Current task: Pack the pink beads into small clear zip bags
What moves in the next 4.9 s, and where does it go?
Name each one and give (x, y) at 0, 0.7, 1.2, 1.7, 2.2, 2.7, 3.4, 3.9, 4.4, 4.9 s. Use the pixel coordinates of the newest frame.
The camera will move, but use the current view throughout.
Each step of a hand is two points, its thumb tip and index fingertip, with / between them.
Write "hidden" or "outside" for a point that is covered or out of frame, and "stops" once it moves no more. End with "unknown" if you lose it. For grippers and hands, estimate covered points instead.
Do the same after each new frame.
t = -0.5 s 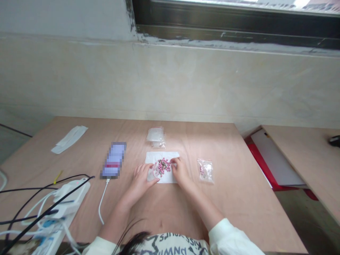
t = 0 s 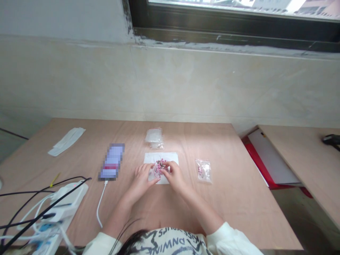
small clear zip bag: (154, 173) (154, 174) (154, 177) (153, 174) (152, 173) (153, 171) (158, 182) (162, 183) (163, 192) (167, 190)
left hand: (158, 178)/(155, 167) (157, 180)/(155, 168) (157, 182)/(155, 171) (156, 180)/(155, 169) (155, 178)/(153, 168) (156, 176)/(153, 166) (158, 182)/(155, 174) (155, 177)/(155, 181) (159, 184)/(160, 186) (164, 184)/(165, 188)
right hand: (164, 169)/(164, 166) (166, 172)/(164, 170) (164, 174)/(162, 172) (166, 171)/(163, 171) (162, 163)/(160, 163) (161, 167)/(158, 167) (165, 181)/(166, 182) (170, 177)/(172, 180) (166, 185)/(167, 187) (169, 183)/(171, 185)

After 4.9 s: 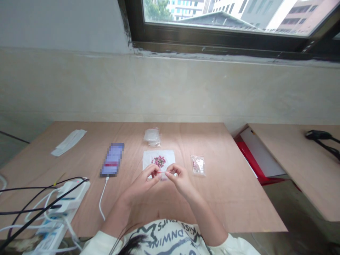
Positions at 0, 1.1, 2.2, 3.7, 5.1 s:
small clear zip bag: (164, 178) (198, 164) stops
small clear zip bag: hidden hidden (152, 139) (157, 180) (147, 172)
left hand: (161, 174)/(161, 177) (153, 169)/(155, 170) (144, 171)/(147, 174) (159, 179)/(158, 182) (150, 178)/(147, 165)
right hand: (165, 173)/(167, 175) (198, 161)/(199, 164) (156, 144)/(152, 141) (157, 179)/(159, 184) (166, 162)/(166, 161)

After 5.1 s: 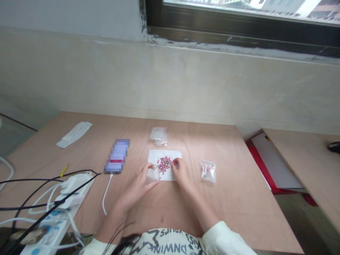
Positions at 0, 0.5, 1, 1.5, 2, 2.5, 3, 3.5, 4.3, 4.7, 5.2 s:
left hand: (156, 181)/(153, 166) (159, 176)/(158, 163) (159, 176)/(158, 163) (160, 175)/(159, 162) (160, 176)/(160, 164) (159, 174)/(159, 162) (159, 174)/(159, 162) (159, 174)/(159, 162) (159, 175)/(157, 163) stops
right hand: (173, 164)/(172, 163) (168, 165)/(166, 165) (171, 161)/(170, 162) (169, 162)/(168, 161) (166, 163)/(164, 162) (171, 159)/(168, 160) (169, 161)/(168, 158) (171, 163)/(169, 163) (169, 165)/(168, 164) (165, 165)/(165, 165) (171, 168)/(169, 168)

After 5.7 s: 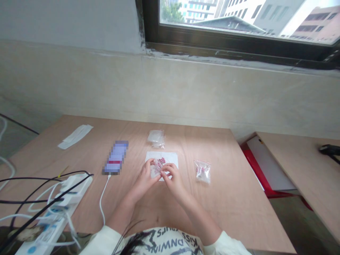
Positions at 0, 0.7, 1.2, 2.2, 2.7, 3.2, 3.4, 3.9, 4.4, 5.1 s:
small clear zip bag: (156, 171) (165, 179) (165, 183) (203, 170) stops
small clear zip bag: hidden hidden hidden hidden hidden (155, 138) (163, 140) (160, 173) (157, 178) (157, 179)
left hand: (159, 175)/(154, 161) (159, 174)/(159, 176) (163, 176)/(163, 179) (155, 168)/(155, 169) (148, 173)/(149, 175) (145, 169)/(145, 173) (145, 168)/(147, 166) (155, 178)/(153, 180) (157, 183)/(156, 186) (149, 184)/(161, 173)
right hand: (161, 172)/(159, 172) (172, 172)/(173, 175) (169, 175)/(171, 177) (205, 164)/(206, 168) (167, 151)/(167, 142) (162, 140)/(159, 140) (172, 145)/(169, 146) (171, 173)/(175, 173) (158, 181)/(158, 187) (164, 185)/(166, 188)

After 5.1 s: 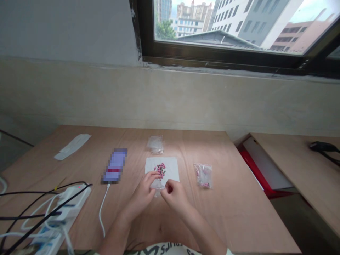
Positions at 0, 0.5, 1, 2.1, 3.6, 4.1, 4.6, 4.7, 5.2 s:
small clear zip bag: (158, 184) (158, 183) (149, 179) (152, 179) (150, 180) (151, 180) (153, 179) stops
left hand: (151, 190)/(163, 177) (161, 190)/(160, 172) (152, 185)/(150, 173) (155, 184)/(153, 172) (151, 186)/(150, 174) (152, 185)/(150, 174) (153, 184)/(152, 173) stops
right hand: (166, 190)/(168, 193) (167, 175)/(166, 181) (167, 173)/(163, 172) (163, 175)/(162, 174) (160, 185)/(157, 186) (162, 180)/(160, 180) (160, 177)/(159, 174) (163, 177)/(162, 175) (161, 176)/(159, 176)

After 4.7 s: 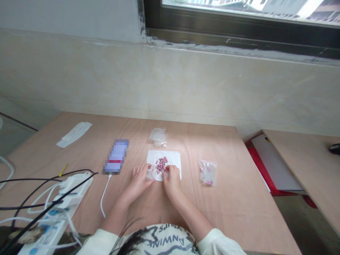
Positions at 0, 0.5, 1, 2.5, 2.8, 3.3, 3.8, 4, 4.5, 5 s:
small clear zip bag: (152, 173) (154, 173) (152, 173) (167, 180) (167, 185) (166, 183) (164, 183) (165, 181) (155, 186) (155, 194)
left hand: (153, 179)/(152, 167) (155, 179)/(155, 167) (153, 179)/(152, 168) (161, 176)/(161, 176) (161, 176)/(159, 176) (164, 171)/(162, 172) (164, 170)/(164, 172) (164, 167)/(164, 169) (157, 182)/(155, 188) (157, 198)/(156, 204)
right hand: (165, 172)/(163, 169) (162, 171)/(160, 171) (169, 173)/(166, 172) (175, 174)/(176, 176) (173, 175)/(174, 177) (171, 171)/(170, 173) (169, 170)/(167, 172) (171, 166)/(166, 168) (154, 192)/(149, 181) (152, 192)/(155, 199)

